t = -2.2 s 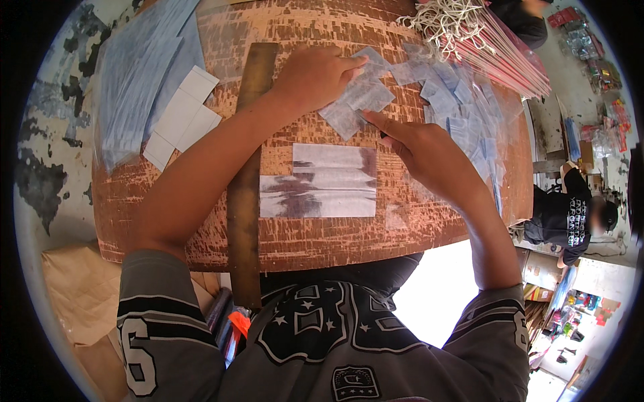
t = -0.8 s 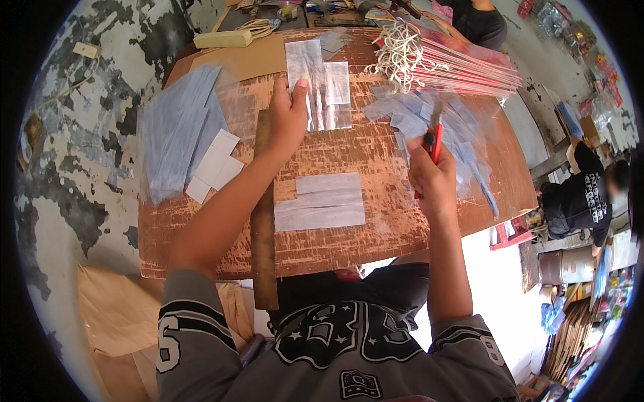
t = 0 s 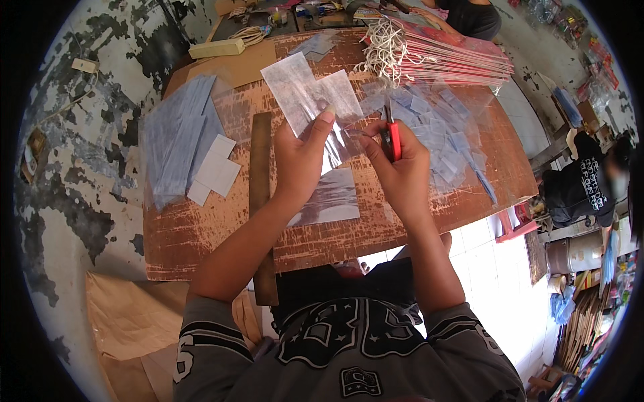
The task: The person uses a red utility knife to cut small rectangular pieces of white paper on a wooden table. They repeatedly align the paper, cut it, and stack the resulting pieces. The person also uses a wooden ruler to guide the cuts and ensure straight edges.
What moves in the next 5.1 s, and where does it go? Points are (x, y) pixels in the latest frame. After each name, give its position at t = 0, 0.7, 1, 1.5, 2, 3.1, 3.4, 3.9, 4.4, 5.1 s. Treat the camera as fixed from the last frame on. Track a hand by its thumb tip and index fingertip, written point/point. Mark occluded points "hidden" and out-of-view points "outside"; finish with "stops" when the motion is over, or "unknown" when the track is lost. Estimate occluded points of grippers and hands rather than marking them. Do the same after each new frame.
red utility knife: (393, 138) (405, 135) (390, 143) (402, 124) (393, 143) (359, 153) (358, 152) (358, 154) (368, 162) (361, 153)
notched clear plastic sheet: (316, 109) (324, 110) (325, 108) (330, 127) (325, 142) (331, 137) stops
left hand: (335, 107)/(328, 106) (335, 108)/(334, 105) (327, 113)/(329, 102) (308, 114)/(298, 106) (310, 138)/(307, 104) unknown
right hand: (364, 142)/(371, 134) (375, 137)/(375, 134) (370, 140)/(364, 137) (379, 130)/(382, 127) (388, 156)/(388, 132) (369, 164)/(355, 140) (369, 161)/(354, 139) (374, 164)/(356, 142) (387, 176)/(366, 150) (373, 163)/(356, 140)

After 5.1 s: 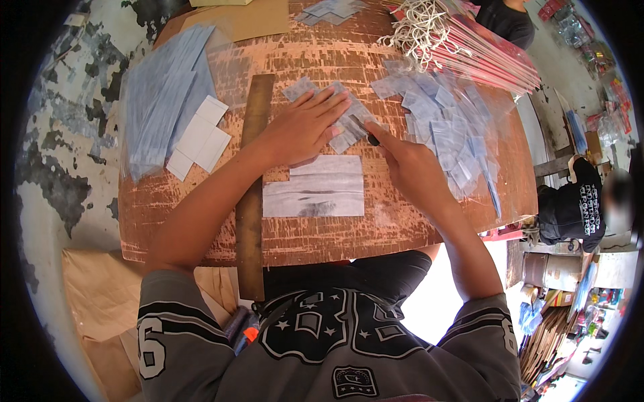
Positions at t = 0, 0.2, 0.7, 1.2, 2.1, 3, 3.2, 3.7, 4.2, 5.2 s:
red utility knife: (373, 139) (372, 139) (371, 139) (379, 150) (373, 141) (373, 142) (373, 142) (373, 142) (374, 144) (430, 115)
right hand: (386, 152)/(371, 123) (385, 152)/(371, 124) (385, 149)/(368, 123) (396, 168)/(377, 136) (386, 156)/(372, 125) (385, 157)/(371, 126) (385, 157)/(371, 125) (385, 156)/(371, 124) (391, 158)/(371, 128) (418, 128)/(418, 122)

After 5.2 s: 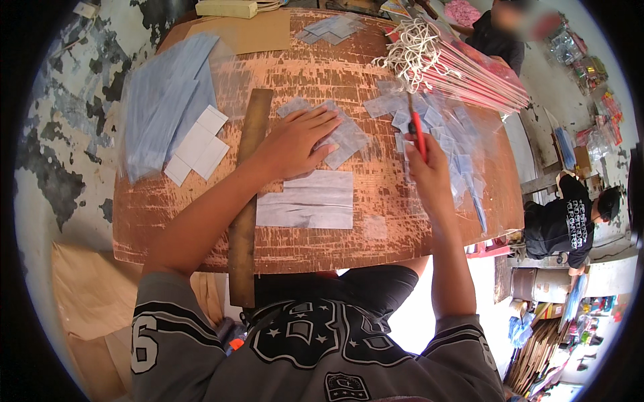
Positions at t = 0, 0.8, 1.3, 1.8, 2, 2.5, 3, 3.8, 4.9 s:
red utility knife: (418, 134) (368, 103) (374, 119) (386, 119) (444, 103) (382, 119) (372, 132) (391, 190) (466, 189)
left hand: (330, 147)/(337, 118) (334, 154)/(341, 125) (334, 153)/(341, 125) (338, 154)/(348, 127) (336, 153)/(345, 127) (335, 153)/(345, 124) (335, 154)/(344, 125) (332, 140)/(313, 93) (328, 151)/(311, 92)
right hand: (406, 146)/(406, 141) (351, 127)/(368, 115) (355, 134)/(362, 121) (376, 132)/(386, 121) (420, 113)/(434, 114) (361, 136)/(372, 121) (356, 142)/(364, 130) (375, 210)/(392, 172) (427, 185)/(431, 180)

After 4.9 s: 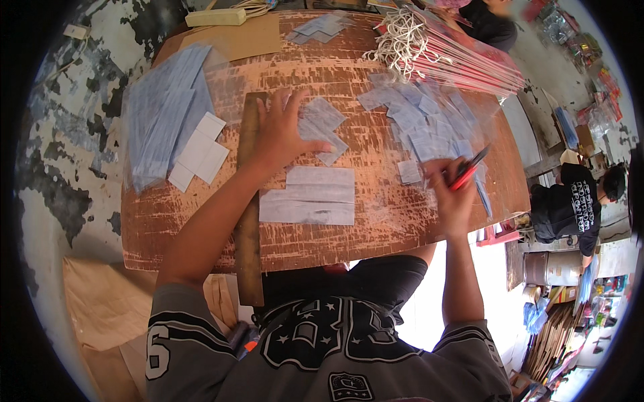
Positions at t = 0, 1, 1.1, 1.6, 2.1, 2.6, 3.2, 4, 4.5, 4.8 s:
red utility knife: (466, 173) (405, 159) stops
notched clear plastic sheet: (318, 127) (317, 121) (316, 116) (327, 123) (387, 135) (328, 22) (321, 27) stops
stack of notched translucent plastic sheets: (312, 198) (312, 198) (312, 198) (312, 198) (312, 198) (312, 198) (314, 200) (319, 203) (333, 184) (345, 171)
left hand: (327, 147)/(305, 91) (303, 109)/(287, 82) (300, 105)/(286, 81) (305, 86)/(298, 69) (350, 165)/(350, 165) (306, 28)/(296, 31) (306, 213)/(308, 164) (314, 197)/(303, 169) (313, 184)/(306, 171) (312, 158)/(305, 153)
right hand: (428, 173)/(431, 168) (400, 165)/(415, 156) (400, 166)/(414, 155) (397, 153)/(415, 131) (399, 152)/(388, 148) (384, 185)/(379, 173) (350, 202)/(361, 175) (344, 209)/(360, 177) (363, 195)/(363, 182) (372, 181)/(374, 173)

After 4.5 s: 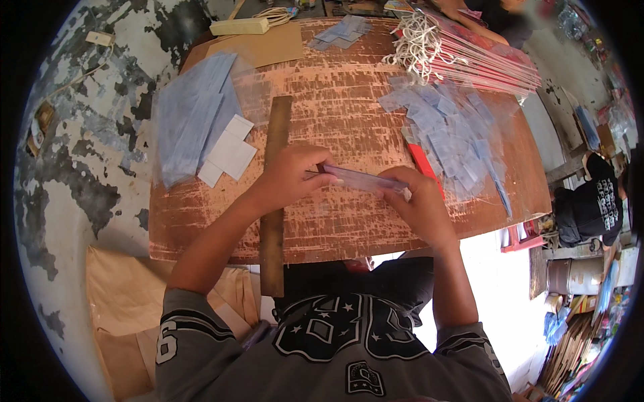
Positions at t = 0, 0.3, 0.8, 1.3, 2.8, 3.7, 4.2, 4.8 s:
notched clear plastic sheet: (341, 32) (341, 32) (341, 32) (352, 28) (312, 86) (392, 142) hidden hidden
stack of notched translucent plastic sheets: (357, 181) (366, 168) (365, 176) (363, 180) (398, 152) (401, 151) (375, 173) (371, 179)
left hand: (337, 181)/(331, 169) (337, 156)/(331, 151) (321, 49)/(311, 57) (344, 34)/(323, 36) (319, 125)/(324, 116) (388, 173)/(381, 175) (329, 179)/(322, 170) (347, 184)/(329, 175)
right hand: (386, 192)/(385, 180) (394, 179)/(396, 171) (388, 187)/(394, 177) (383, 197)/(392, 193) (415, 172)/(421, 153) (412, 178)/(422, 155) (396, 182)/(397, 174) (392, 188)/(392, 183)

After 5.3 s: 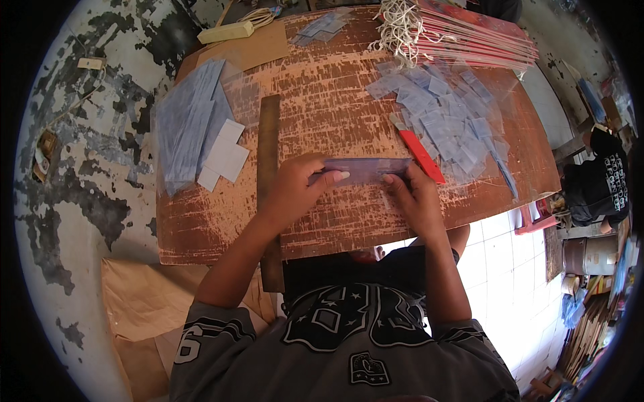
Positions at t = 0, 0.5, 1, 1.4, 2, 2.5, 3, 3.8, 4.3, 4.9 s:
stack of notched translucent plastic sheets: (360, 171) (362, 170) (357, 169) (359, 161) (359, 167) (361, 164) (361, 163) (339, 155) (322, 153) (323, 159)
left hand: (344, 176)/(338, 172) (341, 174)/(325, 168) (332, 179)/(321, 178) (320, 167)/(319, 158) (305, 175)/(304, 167) (306, 175)/(302, 171) (307, 173)/(301, 175) (270, 139)/(293, 139) (279, 122)/(284, 122) (313, 125)/(312, 135)
right hand: (386, 177)/(390, 176) (390, 177)/(388, 174) (388, 177)/(395, 176) (389, 171)/(392, 169) (394, 172)/(398, 160) (402, 171)/(408, 160) (400, 172)/(406, 162) (379, 175)/(380, 180) (351, 179)/(352, 186) (356, 181)/(357, 187)

